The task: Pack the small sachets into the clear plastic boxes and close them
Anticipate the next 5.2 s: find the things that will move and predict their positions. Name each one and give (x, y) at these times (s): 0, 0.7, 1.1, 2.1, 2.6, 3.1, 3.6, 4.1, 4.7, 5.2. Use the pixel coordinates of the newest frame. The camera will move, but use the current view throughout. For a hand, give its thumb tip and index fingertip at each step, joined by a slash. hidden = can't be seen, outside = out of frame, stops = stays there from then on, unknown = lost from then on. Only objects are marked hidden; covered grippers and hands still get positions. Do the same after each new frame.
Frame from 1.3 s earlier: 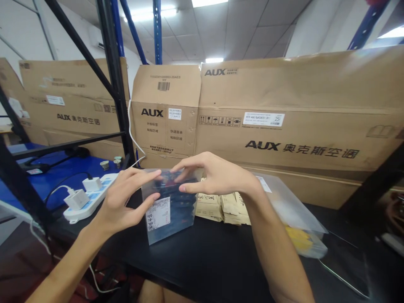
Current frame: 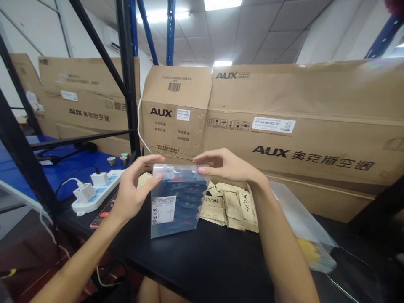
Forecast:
left hand: (163, 173)/(162, 160) (165, 172)/(168, 168) (163, 172)/(168, 167) (194, 171)/(190, 175) (190, 170)/(189, 171) (169, 168)/(169, 170) (174, 165)/(176, 173) (175, 164)/(182, 166) (175, 168)/(175, 173) (155, 163)/(157, 164)
right hand: (198, 172)/(193, 163) (195, 179)/(193, 171) (196, 179)/(192, 172) (197, 183)/(194, 175) (194, 178)/(189, 170) (189, 173)/(186, 167) (171, 174)/(176, 173) (176, 166)/(175, 171) (175, 171)/(176, 175) (167, 196)/(161, 168)

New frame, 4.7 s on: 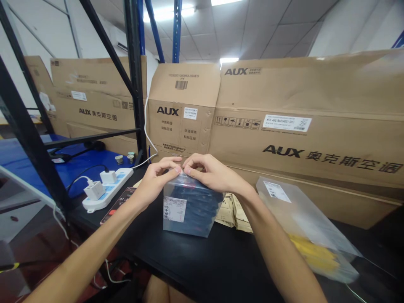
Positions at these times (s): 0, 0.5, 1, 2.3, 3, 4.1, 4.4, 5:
clear pack of dark blue sachets: (190, 205) (190, 204) (333, 186) (240, 216) (165, 195) (159, 193) stops
black smartphone: hidden hidden hidden (390, 300) (227, 248) (173, 242) (167, 243) (169, 244)
left hand: (184, 168)/(184, 172) (164, 162)/(166, 163) (174, 219)/(176, 221) (236, 247)/(228, 211) (168, 208)/(162, 191) (162, 203)/(182, 199) (173, 207)/(170, 200) (165, 218)/(171, 204)
right hand: (184, 170)/(185, 174) (177, 196)/(169, 167) (370, 208)/(388, 223) (371, 296)/outside (211, 269)/(247, 227) (174, 254)/(170, 238) (170, 258)/(167, 252) (175, 256)/(170, 244)

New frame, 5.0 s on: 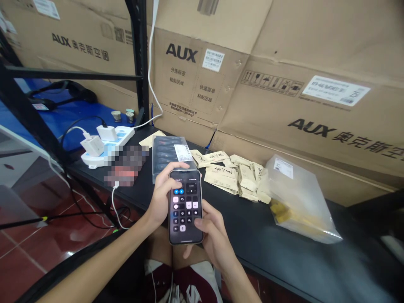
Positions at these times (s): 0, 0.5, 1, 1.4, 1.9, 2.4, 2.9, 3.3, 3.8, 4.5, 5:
clear pack of dark blue sachets: (172, 157) (172, 157) (172, 157) (172, 157) (172, 157) (172, 157) (172, 157) (171, 156) (174, 156) (265, 143) (354, 189)
black smartphone: (186, 206) (188, 206) (188, 207) (188, 207) (187, 207) (187, 206) (190, 206) (279, 246) (322, 254) (369, 263) (369, 263)
left hand: (182, 182)/(187, 169) (179, 190)/(193, 167) (179, 190)/(193, 166) (176, 192)/(194, 166) (181, 191)/(194, 166) (177, 191)/(194, 167) (181, 195)/(194, 162) (186, 179)/(193, 170) (175, 173)/(183, 161) (236, 192)/(259, 171) (336, 215)/(366, 212)
right hand: (192, 217)/(184, 205) (195, 214)/(186, 203) (195, 215)/(186, 202) (193, 217)/(185, 205) (194, 219)/(186, 203) (194, 218)/(186, 201) (196, 214)/(190, 196) (305, 250)/(276, 218) unknown

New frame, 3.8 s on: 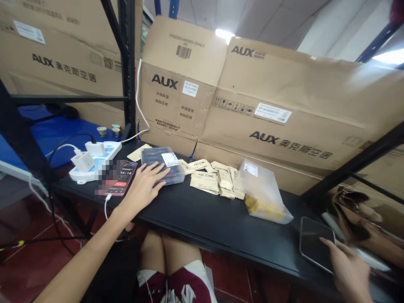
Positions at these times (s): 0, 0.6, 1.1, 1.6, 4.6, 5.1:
clear pack of dark blue sachets: (163, 166) (228, 150) (288, 178) (279, 182) stops
black smartphone: (280, 229) (310, 231) stops
clear plastic pack with white label: hidden hidden hidden (276, 244) (167, 153) (172, 159)
long tan paper sachets: (138, 152) (138, 152) (138, 152) (138, 152) (215, 132) (217, 133)
left hand: (165, 180)/(171, 169) (212, 184)/(220, 167) (282, 197)/(298, 192) (205, 175)/(226, 193) (135, 162)/(146, 162) unknown

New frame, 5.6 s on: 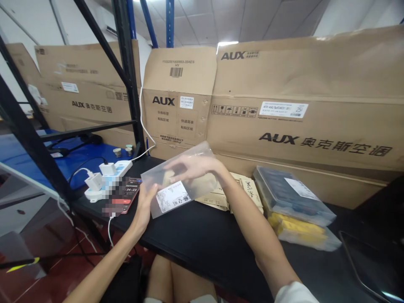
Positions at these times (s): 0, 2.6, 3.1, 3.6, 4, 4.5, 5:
clear plastic pack with white label: (178, 179) (187, 185) (185, 183) (170, 171) (171, 174) (170, 172) (168, 170)
long tan paper sachets: hidden (157, 187) (153, 186) (141, 185) stops
tan paper sachet: hidden hidden hidden (212, 198) (211, 202) (200, 184) (189, 166)
left hand: (156, 182)/(156, 178) (162, 187)/(159, 179) (162, 185)/(157, 178) (151, 180)/(146, 176) (152, 180)/(147, 177) (151, 180)/(146, 176) (149, 180)/(144, 176)

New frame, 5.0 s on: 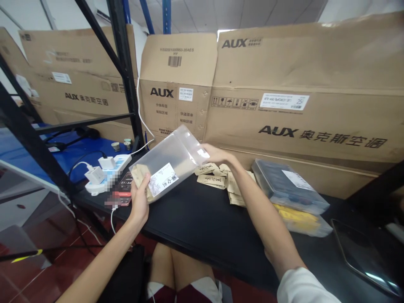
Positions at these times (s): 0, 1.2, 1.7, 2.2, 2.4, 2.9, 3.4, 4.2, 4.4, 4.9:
clear plastic pack with white label: (169, 164) (186, 173) (167, 162) (171, 165) (170, 165) (176, 172) (187, 175) (166, 163) (173, 166) (174, 166)
long tan paper sachets: (140, 178) (154, 181) (139, 178) (143, 178) (142, 179) (146, 178) (155, 181) (137, 178) (143, 178) (144, 178)
tan paper sachet: (189, 160) (163, 175) (146, 174) (150, 173) (149, 174) (154, 174) (162, 176) (143, 174) (149, 174) (150, 174)
tan paper sachet: hidden hidden (204, 169) (208, 148) (209, 144) (202, 158) (173, 171) (149, 169) (154, 169) (156, 170)
tan paper sachet: (212, 180) (212, 180) (212, 180) (212, 180) (212, 180) (212, 180) (212, 180) (212, 180) (211, 182) (199, 179)
left hand: (149, 174)/(144, 170) (166, 180)/(160, 172) (155, 175)/(148, 170) (157, 176)/(148, 171) (156, 175)/(148, 172) (162, 179)/(153, 172) (167, 183)/(161, 173) (153, 175)/(146, 170) (158, 176)/(151, 171) (160, 176)/(152, 171)
right hand: (196, 167)/(189, 159) (172, 179)/(170, 170) (203, 147)/(202, 144) (207, 170)/(201, 162) (207, 155)/(204, 146) (204, 175)/(204, 167) (173, 180)/(177, 181) (215, 160)/(212, 155) (213, 189)/(205, 178) unknown

